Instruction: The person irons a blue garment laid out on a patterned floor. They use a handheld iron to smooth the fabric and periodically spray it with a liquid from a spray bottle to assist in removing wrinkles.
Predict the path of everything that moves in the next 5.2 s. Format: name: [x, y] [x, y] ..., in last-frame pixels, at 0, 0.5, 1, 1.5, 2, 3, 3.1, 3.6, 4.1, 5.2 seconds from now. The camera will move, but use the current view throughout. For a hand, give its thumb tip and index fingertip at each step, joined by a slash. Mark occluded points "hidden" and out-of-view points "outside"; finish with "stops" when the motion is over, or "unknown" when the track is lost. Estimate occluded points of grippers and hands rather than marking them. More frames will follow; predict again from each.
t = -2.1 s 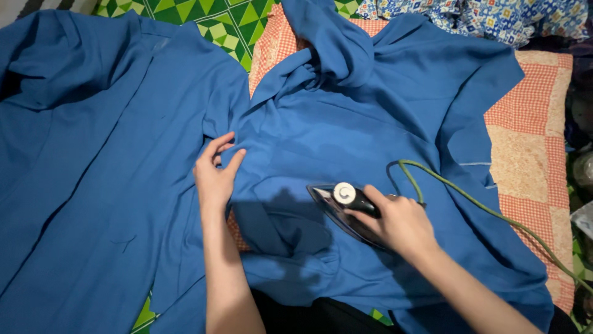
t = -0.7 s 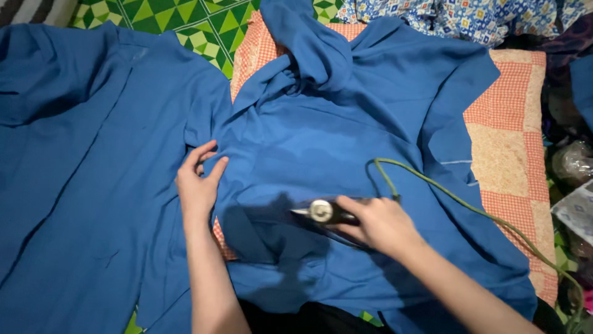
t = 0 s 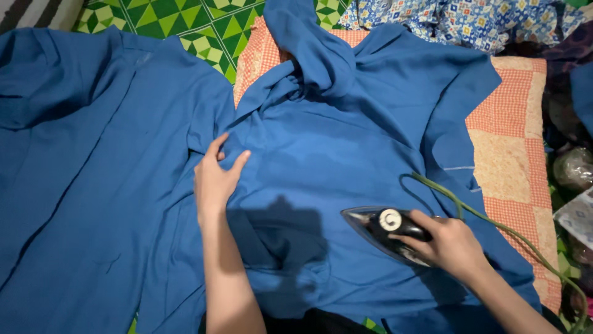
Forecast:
black clothes iron: [394, 235] [431, 218] [398, 207] [347, 186] [309, 173] [298, 174] [313, 181] [389, 204] [306, 178] [291, 172]
left hand: [247, 156]/[225, 137] [230, 149]/[238, 128] [252, 158]/[231, 128] [248, 157]/[229, 129] [232, 150]/[229, 130] [220, 152]/[205, 143] [220, 152]/[205, 143] [215, 151]/[204, 142] stops
right hand: [397, 239]/[410, 217] [439, 214]/[456, 203] [397, 203]/[411, 183] [343, 184]/[360, 167] [302, 168]/[319, 153] [292, 173]/[306, 156] [307, 179]/[320, 160] [387, 205]/[400, 186] [303, 177]/[318, 159] [282, 169]/[302, 153]

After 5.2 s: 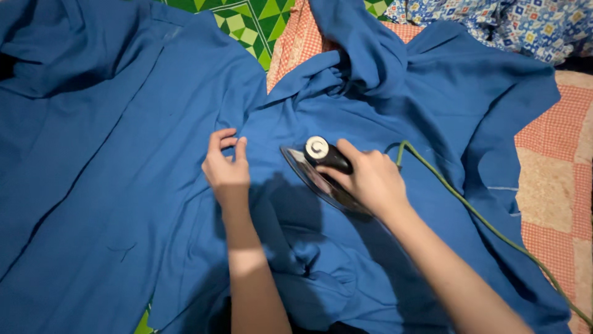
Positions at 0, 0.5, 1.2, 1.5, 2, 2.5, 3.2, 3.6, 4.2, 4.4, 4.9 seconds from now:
black clothes iron: [328, 174] [341, 204] [346, 209] [371, 205] [345, 195] [327, 184] [320, 180] [317, 183] [312, 170] [309, 185] [333, 182]
left hand: [241, 139]/[232, 132] [241, 138]/[228, 127] [242, 138]/[228, 127] [242, 137]/[226, 126] [243, 139]/[232, 129] [244, 143]/[235, 131] [255, 145]/[238, 145] [252, 141]/[241, 146] [249, 143]/[242, 148] [249, 141]/[241, 145] [242, 142]/[234, 145]
right hand: [319, 170]/[341, 155] [341, 209]/[351, 185] [346, 210]/[360, 189] [367, 189]/[394, 186] [348, 173]/[355, 184] [327, 158]/[334, 166] [321, 148]/[334, 149] [321, 154]/[331, 165] [321, 138]/[326, 153] [316, 151]/[320, 163] [340, 156]/[353, 165]

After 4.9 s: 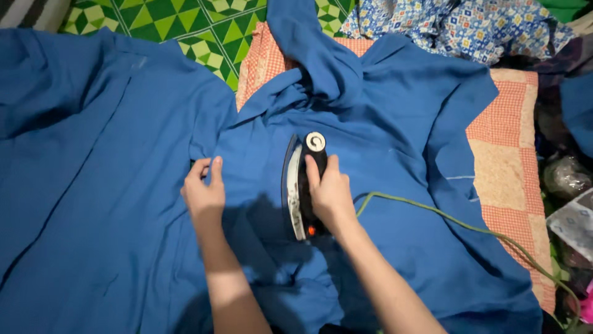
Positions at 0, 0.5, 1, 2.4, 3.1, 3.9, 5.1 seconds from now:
black clothes iron: [306, 187] [371, 216] [391, 183] [378, 165] [395, 187] [357, 146] [327, 128]
left hand: [218, 158]/[211, 162] [215, 156]/[208, 161] [217, 156]/[208, 160] [274, 87]/[280, 85] [295, 113]/[297, 74] [274, 116]/[289, 77] [271, 111]/[278, 76]
right hand: [309, 162]/[323, 170] [375, 194]/[388, 196] [393, 175]/[405, 165] [376, 155]/[392, 151] [395, 178]/[408, 170] [351, 130]/[364, 125] [320, 116]/[332, 107]

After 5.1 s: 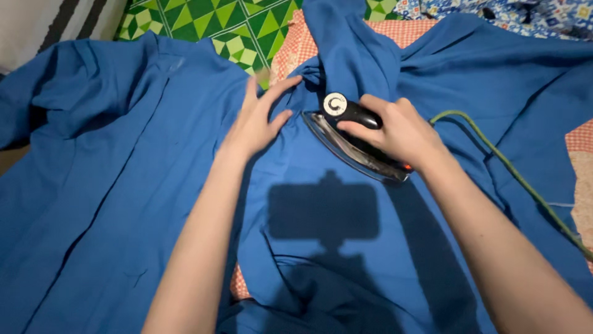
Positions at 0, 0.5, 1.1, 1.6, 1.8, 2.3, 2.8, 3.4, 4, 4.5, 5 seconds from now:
black clothes iron: [353, 139] [347, 143] [338, 139] [334, 143] [336, 143] [330, 150] [334, 153] [334, 151] [334, 140] [377, 162] [414, 176]
blue long-sleeved garment: [398, 181] [399, 187] [396, 188] [395, 189] [395, 190] [392, 191] stops
left hand: [291, 119]/[296, 81] [282, 117]/[269, 99] [278, 112]/[264, 104] [278, 132]/[251, 118] [270, 137]/[246, 126] [273, 131]/[253, 120] [263, 133]/[250, 123] [261, 133]/[251, 126] [262, 134]/[252, 125] [292, 118]/[279, 91] [285, 110]/[276, 85]
right hand: [342, 126]/[361, 113] [332, 127]/[351, 113] [324, 127]/[343, 112] [321, 133]/[336, 115] [319, 133]/[335, 114] [314, 140]/[330, 126] [319, 146]/[338, 130] [318, 142]/[337, 126] [319, 128]/[341, 116] [369, 150]/[390, 139] [405, 162]/[428, 152]

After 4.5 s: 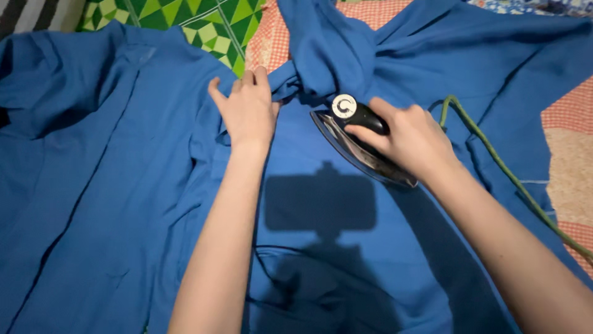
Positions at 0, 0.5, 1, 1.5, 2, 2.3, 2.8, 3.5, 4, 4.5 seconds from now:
black clothes iron: [359, 142] [400, 154] [335, 107] [410, 160] [423, 217] [451, 230] [439, 166] [449, 187] [375, 148] [383, 164]
blue long-sleeved garment: [378, 172] [376, 170] [403, 181] [381, 189] [390, 174] [390, 174] [387, 159] [385, 183] [389, 178] [384, 180]
left hand: [273, 102]/[257, 74] [266, 94]/[254, 69] [249, 152]/[232, 131] [295, 198]/[270, 163] [324, 149]/[326, 132] [433, 79]/[437, 78] [460, 43]/[459, 41] [301, 133]/[303, 108] [235, 187]/[236, 169] [225, 178]/[222, 161]
right hand: [350, 130]/[372, 117] [387, 141]/[411, 129] [312, 102]/[334, 84] [388, 144]/[407, 126] [410, 219]/[416, 192] [428, 235]/[438, 200] [405, 171]/[427, 149] [426, 170]/[449, 159] [363, 131]/[384, 113] [383, 149]/[400, 128]

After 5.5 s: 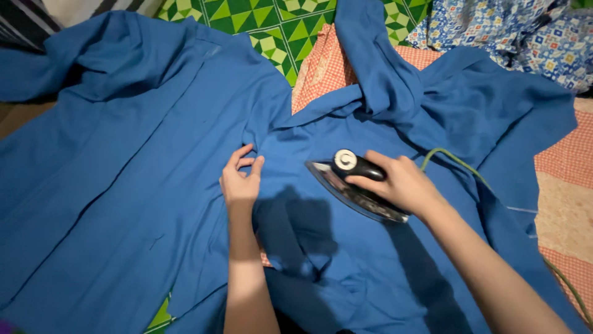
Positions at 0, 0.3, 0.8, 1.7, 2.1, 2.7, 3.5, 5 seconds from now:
black clothes iron: [358, 186] [418, 218] [485, 183] [498, 235] stops
small clear spray bottle: hidden hidden outside outside [387, 272] [357, 181] [334, 170] [342, 151]
left hand: [261, 160]/[249, 146] [256, 162]/[247, 152] [215, 271]/[217, 256] [267, 309]/[246, 277] [346, 228]/[338, 205] [271, 165]/[257, 154] [266, 162]/[277, 151] [266, 161]/[274, 149]
right hand: [352, 181]/[365, 165] [417, 209]/[431, 191] [494, 196]/[500, 192] [485, 258]/[541, 253] [361, 268]/[381, 196] [347, 192]/[348, 146] [327, 177]/[328, 148] [338, 154]/[338, 127]

